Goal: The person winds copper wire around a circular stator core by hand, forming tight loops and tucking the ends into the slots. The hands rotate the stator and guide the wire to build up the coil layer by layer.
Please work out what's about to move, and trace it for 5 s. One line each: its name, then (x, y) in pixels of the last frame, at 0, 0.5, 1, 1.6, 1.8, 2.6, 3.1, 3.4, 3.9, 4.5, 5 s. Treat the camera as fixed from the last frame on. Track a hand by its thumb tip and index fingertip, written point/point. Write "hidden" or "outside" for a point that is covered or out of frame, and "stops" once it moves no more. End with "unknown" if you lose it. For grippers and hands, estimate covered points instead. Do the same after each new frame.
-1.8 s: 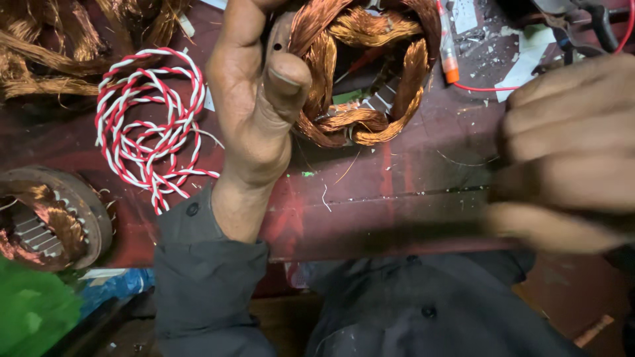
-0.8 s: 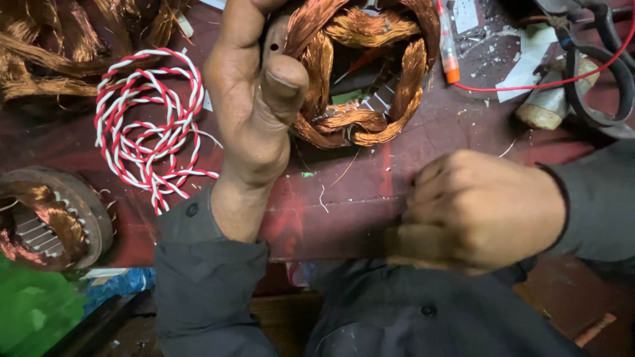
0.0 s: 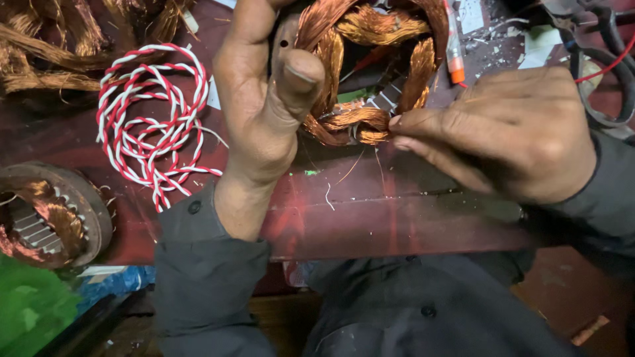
left hand: (300, 79)/outside (300, 77)/(310, 2) (373, 93)/(333, 22) (333, 51)/(319, 26) (325, 39)/(309, 19) (329, 38)/(311, 7) (332, 36)/(315, 9) (334, 36)/(315, 12) (338, 37)/(318, 2) (332, 37)/(314, 7) (331, 37)/(314, 8)
right hand: (407, 145)/(407, 125) (430, 121)/(435, 117) (433, 167)/(433, 126) (485, 73)/(475, 63) (542, 80)/(541, 81) (461, 112)/(465, 81) (469, 106)/(464, 75) (468, 99)/(454, 70) (492, 71)/(474, 42) (500, 108)/(499, 86) (491, 133)/(485, 102)

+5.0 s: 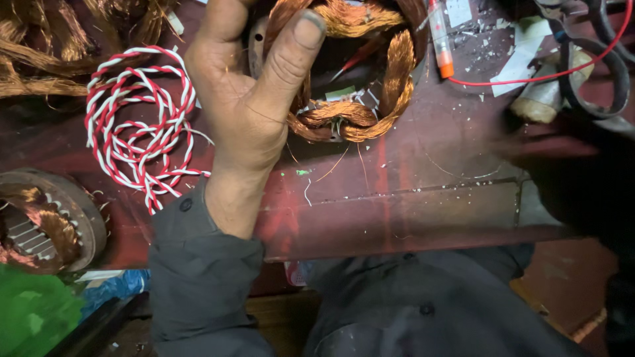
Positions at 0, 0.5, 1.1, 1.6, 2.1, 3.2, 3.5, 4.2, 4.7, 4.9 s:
stator core with copper coils: (341, 61) (340, 64) (344, 62) (335, 45) (339, 39) (342, 47) stops
left hand: (308, 29)/(291, 1) (307, 32)/(291, 6) (336, 45)/(304, 17) (350, 57)/(311, 4) (361, 59)/(322, 7) (354, 63)/(313, 14) (354, 59)/(312, 9) (351, 61)/(305, 9) (351, 56)/(307, 11) (353, 56)/(312, 9)
right hand: (477, 121)/(469, 90) (473, 184)/(442, 172) (414, 131)/(408, 107) (429, 183)/(361, 148) (382, 186)/(357, 149) (406, 136)/(391, 124) (399, 125)/(397, 127) (404, 126)/(405, 129) (406, 162)/(391, 149) (386, 177)/(365, 150)

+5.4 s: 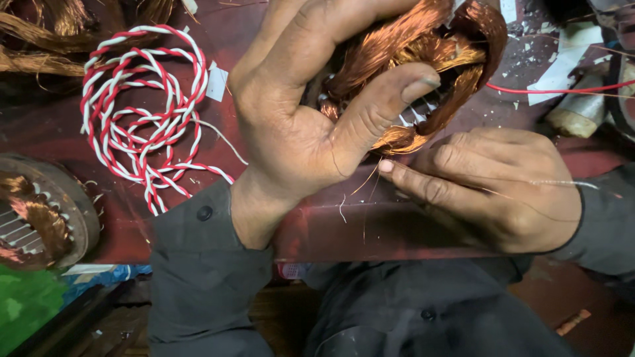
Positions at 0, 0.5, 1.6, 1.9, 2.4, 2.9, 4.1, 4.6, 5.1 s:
stator core with copper coils: (415, 69) (415, 70) (424, 66) (422, 65) (427, 67) (427, 71) (430, 67) (412, 80) (425, 66)
left hand: (431, 77)/(391, 16) (431, 74)/(392, 13) (316, 108)/outside (306, 114)/outside (303, 107)/outside (301, 103)/outside (309, 100)/outside (398, 75)/outside (398, 73)/outside
right hand: (423, 201)/(387, 166) (416, 197)/(387, 171) (417, 196)/(402, 165) (417, 191)/(406, 165) (482, 146)/(481, 109) (519, 110)/(531, 79) (547, 134)/(567, 90) (524, 165)/(531, 122) (492, 91)/(498, 17)

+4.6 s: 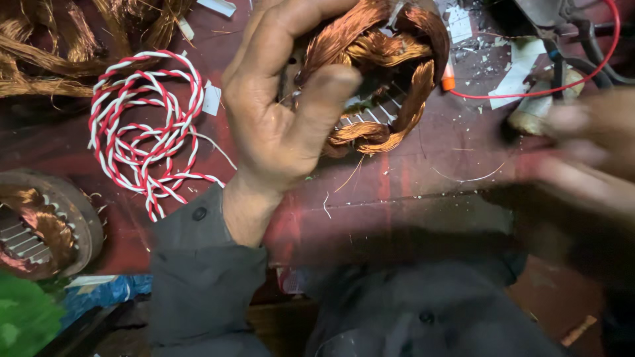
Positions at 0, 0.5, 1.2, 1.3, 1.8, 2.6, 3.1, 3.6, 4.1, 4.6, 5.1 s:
stator core with copper coils: (367, 73) (381, 66) (382, 82) (381, 82) (381, 86) (388, 83) (387, 87) (381, 83) (381, 83) (385, 84) (390, 80)
left hand: (352, 66)/(341, 16) (361, 72)/(352, 5) (354, 66)/(361, 5) (354, 64)/(364, 0) (356, 72)/(356, 7) (362, 83)/(362, 16) (357, 80)/(364, 14) (353, 73)/(362, 12) (358, 78)/(364, 6) (355, 82)/(360, 10) (359, 81)/outside
right hand: (479, 151)/(474, 110) (441, 86)/(429, 25) (435, 83)/(408, 59) (431, 76)/(405, 59) (420, 78)/(412, 48) (429, 75)/(411, 51) (410, 89)/(383, 68) (412, 86)/(386, 64) (413, 86)/(387, 64) (416, 80)/(394, 55) (422, 63)/(373, 41)

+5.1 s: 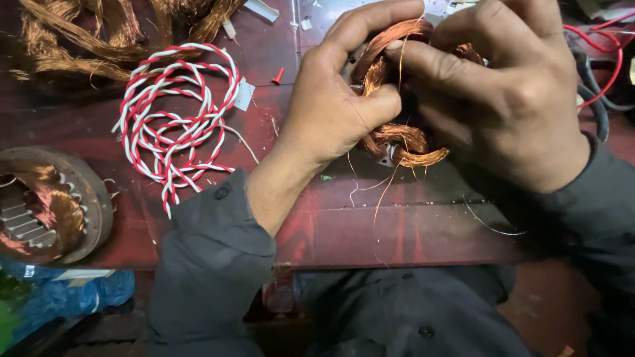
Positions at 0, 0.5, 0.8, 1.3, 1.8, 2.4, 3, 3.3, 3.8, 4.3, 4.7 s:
left hand: (387, 93)/(408, 22) (391, 91)/(408, 22) (394, 93)/(410, 22) (395, 93)/(411, 23) (399, 76)/(410, 24) (404, 55)/(409, 18) (388, 25)/(408, 22) (381, 22)/(409, 22) (377, 26)/(407, 23) stops
right hand: (443, 80)/(409, 56) (435, 81)/(405, 51) (426, 81)/(423, 53) (445, 84)/(457, 70) (456, 80)/(483, 55) (457, 89)/(497, 53) (445, 87)/(487, 46) (445, 75)/(449, 58) (437, 85)/(423, 43) (414, 92)/(442, 56) (441, 62)/(452, 55)

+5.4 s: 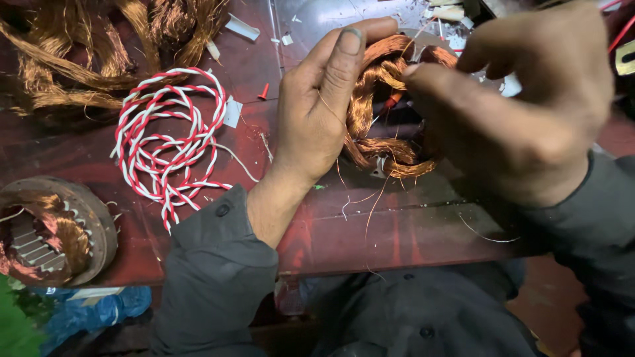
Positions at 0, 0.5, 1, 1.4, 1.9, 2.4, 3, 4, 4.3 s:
stator core with copper coils: (401, 103) (406, 106) (407, 104) (409, 107) (401, 109) (406, 108) (404, 110) (415, 108) (413, 109)
left hand: (350, 43)/(387, 39) (347, 45)/(386, 42) (347, 46)/(386, 40) (349, 45)/(389, 43) (346, 46)/(380, 37) (340, 44)/(386, 40) (346, 45)/(390, 43) (407, 100)/(408, 37) (402, 82)/(406, 38)
right hand: (440, 94)/(424, 76) (426, 97)/(404, 72) (424, 74)/(431, 62) (415, 83)/(403, 66) (407, 89)/(412, 77) (420, 86)/(429, 60) (408, 119)/(399, 102) (514, 95)/(540, 51) (458, 87)/(470, 42)

